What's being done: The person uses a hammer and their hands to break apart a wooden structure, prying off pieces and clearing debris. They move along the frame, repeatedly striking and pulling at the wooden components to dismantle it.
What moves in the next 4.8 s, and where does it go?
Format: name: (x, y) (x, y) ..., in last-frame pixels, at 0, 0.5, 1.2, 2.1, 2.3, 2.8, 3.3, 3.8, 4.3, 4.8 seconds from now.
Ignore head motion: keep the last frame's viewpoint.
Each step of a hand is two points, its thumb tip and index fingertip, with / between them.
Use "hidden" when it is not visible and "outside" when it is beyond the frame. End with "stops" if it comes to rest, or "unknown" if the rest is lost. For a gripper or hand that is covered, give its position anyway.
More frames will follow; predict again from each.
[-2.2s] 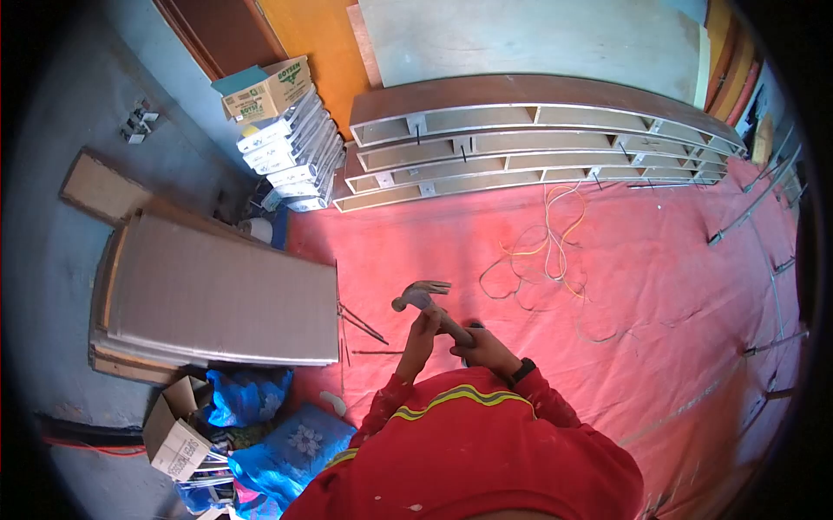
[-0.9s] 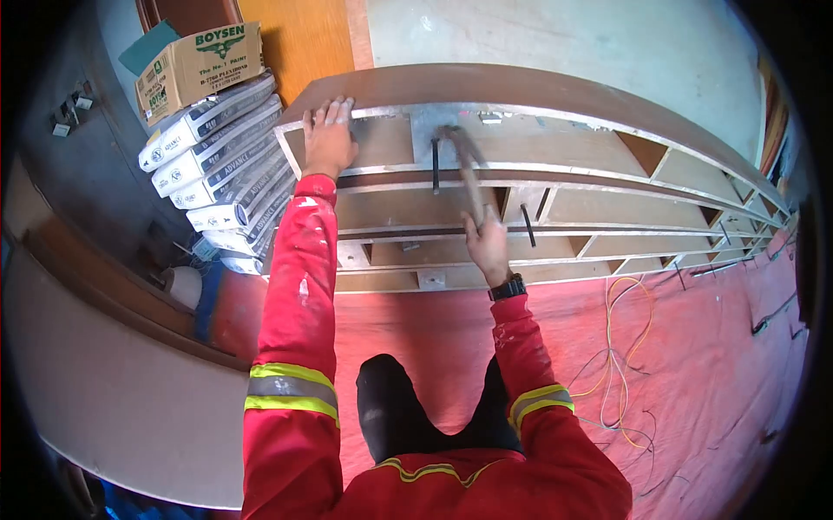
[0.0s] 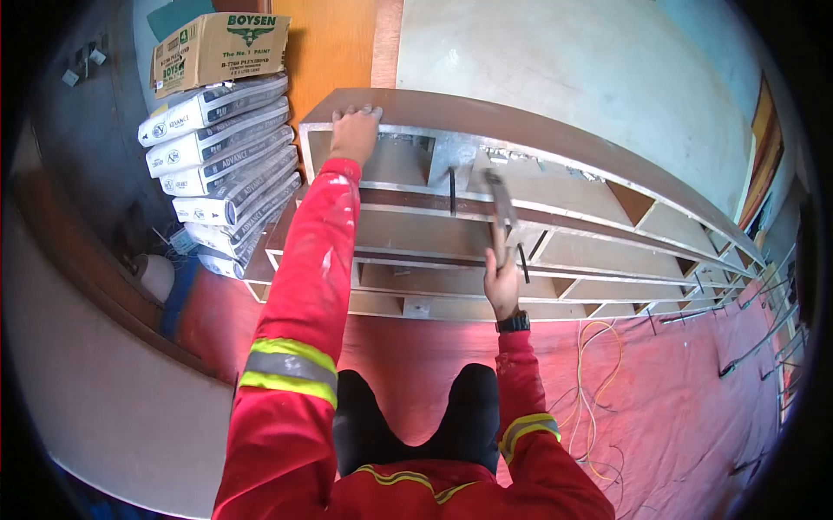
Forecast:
claw hammer with wooden handle: (500, 221) (613, 387) (509, 263) (531, 363) (519, 194) (514, 302) (508, 294) (489, 235) (505, 211) (525, 196)
right hand: (489, 257)/(498, 260) (555, 320)/(552, 295) (497, 301)/(502, 294) (535, 326)/(539, 278) (530, 229)/(546, 213) (522, 275)/(529, 242) (530, 287)/(536, 252) (521, 252)/(539, 226) (522, 233)/(542, 220) (538, 210)/(559, 202)

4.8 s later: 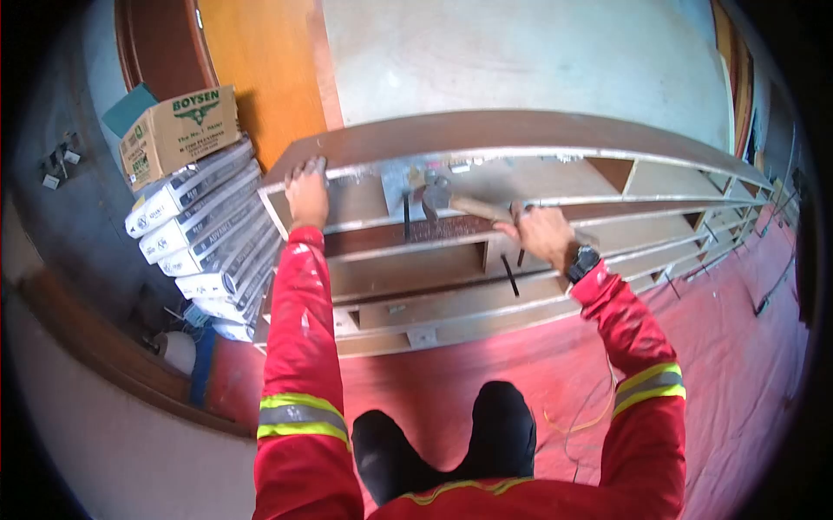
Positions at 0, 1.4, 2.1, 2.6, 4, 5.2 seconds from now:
claw hammer with wooden handle: (484, 209) (503, 263) (496, 251) (504, 195) (464, 202) (471, 223)
right hand: (500, 221)/(523, 204) (510, 289)/(492, 310) (520, 259)/(530, 227) (525, 198)/(540, 186) (484, 210)/(503, 189) (483, 238)/(509, 214)

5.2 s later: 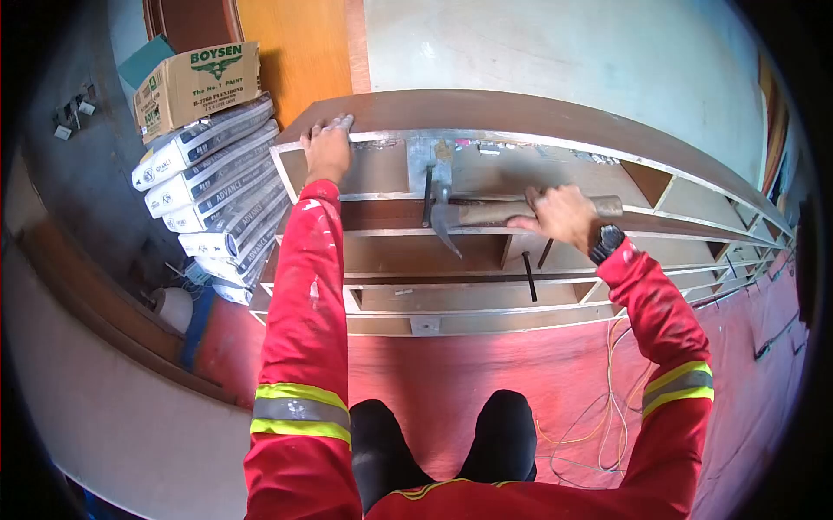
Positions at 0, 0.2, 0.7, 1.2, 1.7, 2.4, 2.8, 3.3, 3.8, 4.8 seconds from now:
claw hammer with wooden handle: (498, 213) (518, 244) (615, 312) (454, 259) (439, 239) (468, 260) (633, 412) (532, 275) (446, 257) (559, 290)
right hand: (511, 232)/(541, 210) (540, 259)/(567, 251) (573, 336)/(570, 310) (434, 271)/(430, 276) (419, 248)/(407, 257) (456, 262)/(444, 281) (643, 396)/(635, 357) (507, 278)/(493, 289) (430, 261)/(426, 275) (536, 297)/(516, 310)

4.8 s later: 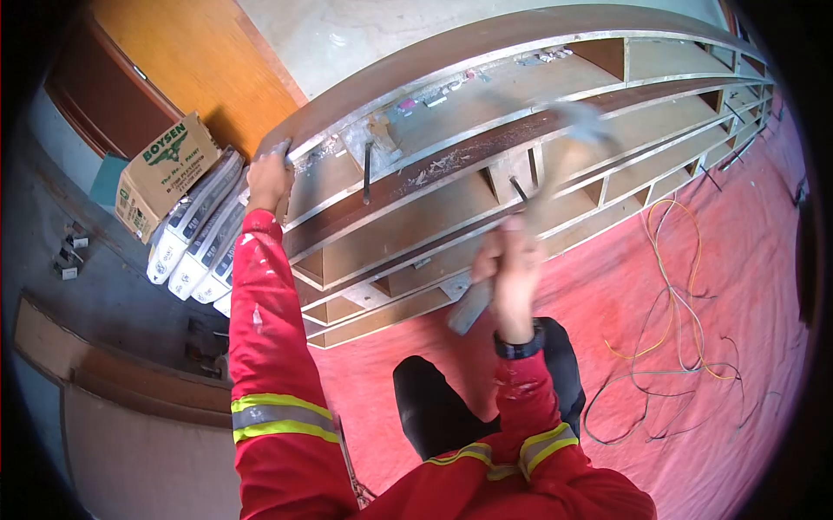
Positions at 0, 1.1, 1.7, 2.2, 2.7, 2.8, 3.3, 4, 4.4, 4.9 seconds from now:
claw hammer with wooden handle: (536, 201) (439, 203) (413, 204) (645, 249) (591, 192) (636, 215) (467, 198) (498, 187) (489, 188) (491, 197)
black metal rod: (367, 173) (367, 173) (367, 173) (367, 173) (367, 173) (367, 173) (367, 173) (367, 173) (360, 176) (419, 126)
left hand: (284, 166)/(289, 138) (273, 166)/(285, 140) (274, 162)/(284, 136) (274, 167)/(282, 142) (272, 170)/(283, 143) (273, 169)/(283, 142) (277, 169)/(285, 143) (285, 170)/(282, 146) (351, 192)/(364, 196) (415, 144)/(418, 146)
right hand: (512, 219)/(501, 241) (424, 211)/(427, 220) (407, 219)/(404, 235) (601, 205)/(580, 203) (555, 194)/(548, 207) (604, 189)/(588, 202) (442, 220)/(449, 220) (471, 212)/(472, 213) (478, 229)/(488, 221) (486, 236)/(496, 224)

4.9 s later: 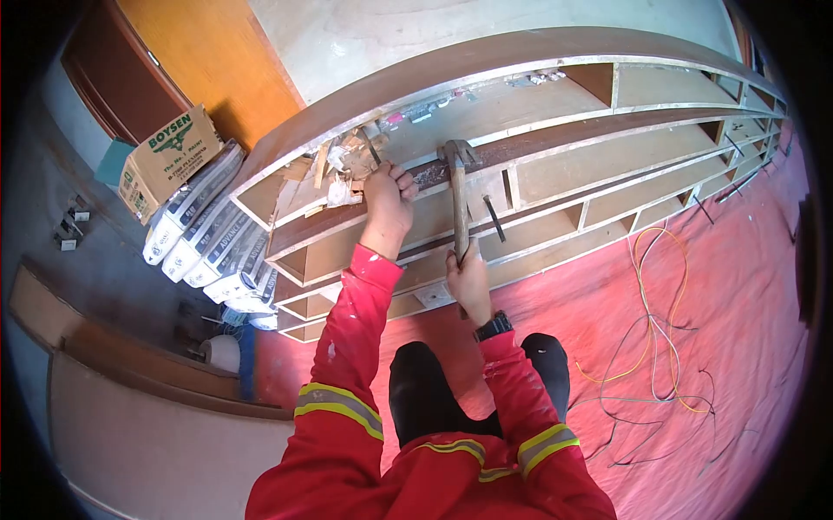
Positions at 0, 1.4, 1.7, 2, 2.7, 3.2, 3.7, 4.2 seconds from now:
claw hammer with wooden handle: (461, 214) (469, 224) (471, 156) (430, 142) (554, 173) (665, 221) (482, 162) hidden
black metal rod: (374, 153) (372, 159) (368, 158) (361, 154) (357, 152) (352, 153) (345, 162) (341, 161)
left hand: (390, 161)/(391, 163) (369, 180)/(379, 182) (359, 181)/(372, 182) (345, 178)/(359, 180) (345, 174)/(352, 183) (344, 172)/(350, 181) (340, 176)/(346, 183) (338, 178)/(344, 187)
right hand: (452, 252)/(464, 240) (447, 271)/(445, 258) (435, 186)/(439, 181) (406, 162)/(406, 164) (462, 158)/(453, 167) (635, 191)/(630, 192) (462, 172)/(460, 177) (476, 158)/(469, 159)

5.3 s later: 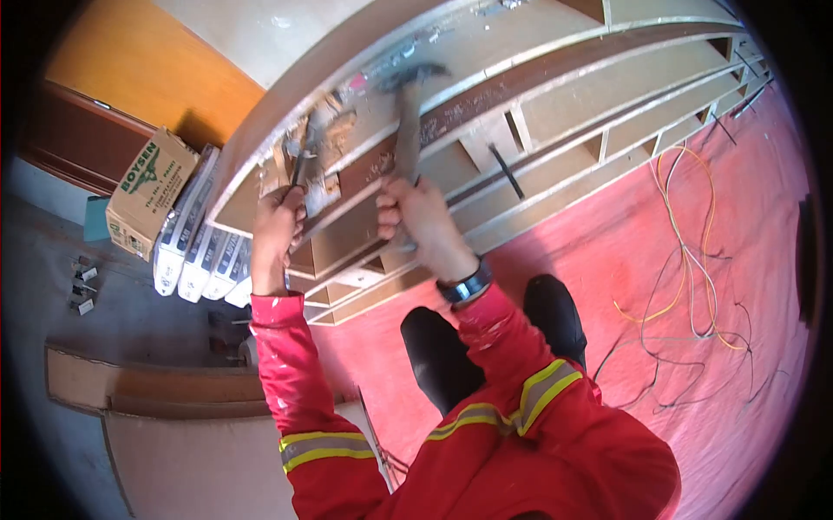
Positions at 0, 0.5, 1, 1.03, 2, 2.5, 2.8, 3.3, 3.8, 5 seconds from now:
claw hammer with wooden handle: (407, 140) (467, 148) (466, 144) (465, 143) (464, 154) (465, 163) (467, 161) (463, 156) (454, 133) (453, 133)
black metal rod: (298, 162) (297, 177) (338, 138) (339, 134) (299, 170) (310, 153) (303, 160) (311, 161) (320, 162) (320, 162)
left hand: (298, 191)/(306, 199) (300, 198)/(299, 200) (361, 156)/(360, 157) (363, 152)/(361, 153) (293, 192)/(305, 191) (311, 179)/(325, 177) (304, 186)/(302, 190) (295, 195)/(292, 196) (298, 173)/(276, 161) (286, 188)/(277, 174)
right hand: (388, 182)/(388, 187) (447, 181)/(450, 187) (447, 185)/(452, 192) (446, 185)/(452, 191) (448, 189)/(452, 194) (450, 189)/(454, 196) (451, 188)/(455, 195) (453, 191)/(458, 197) (457, 193)/(464, 197) (460, 196)/(466, 194)

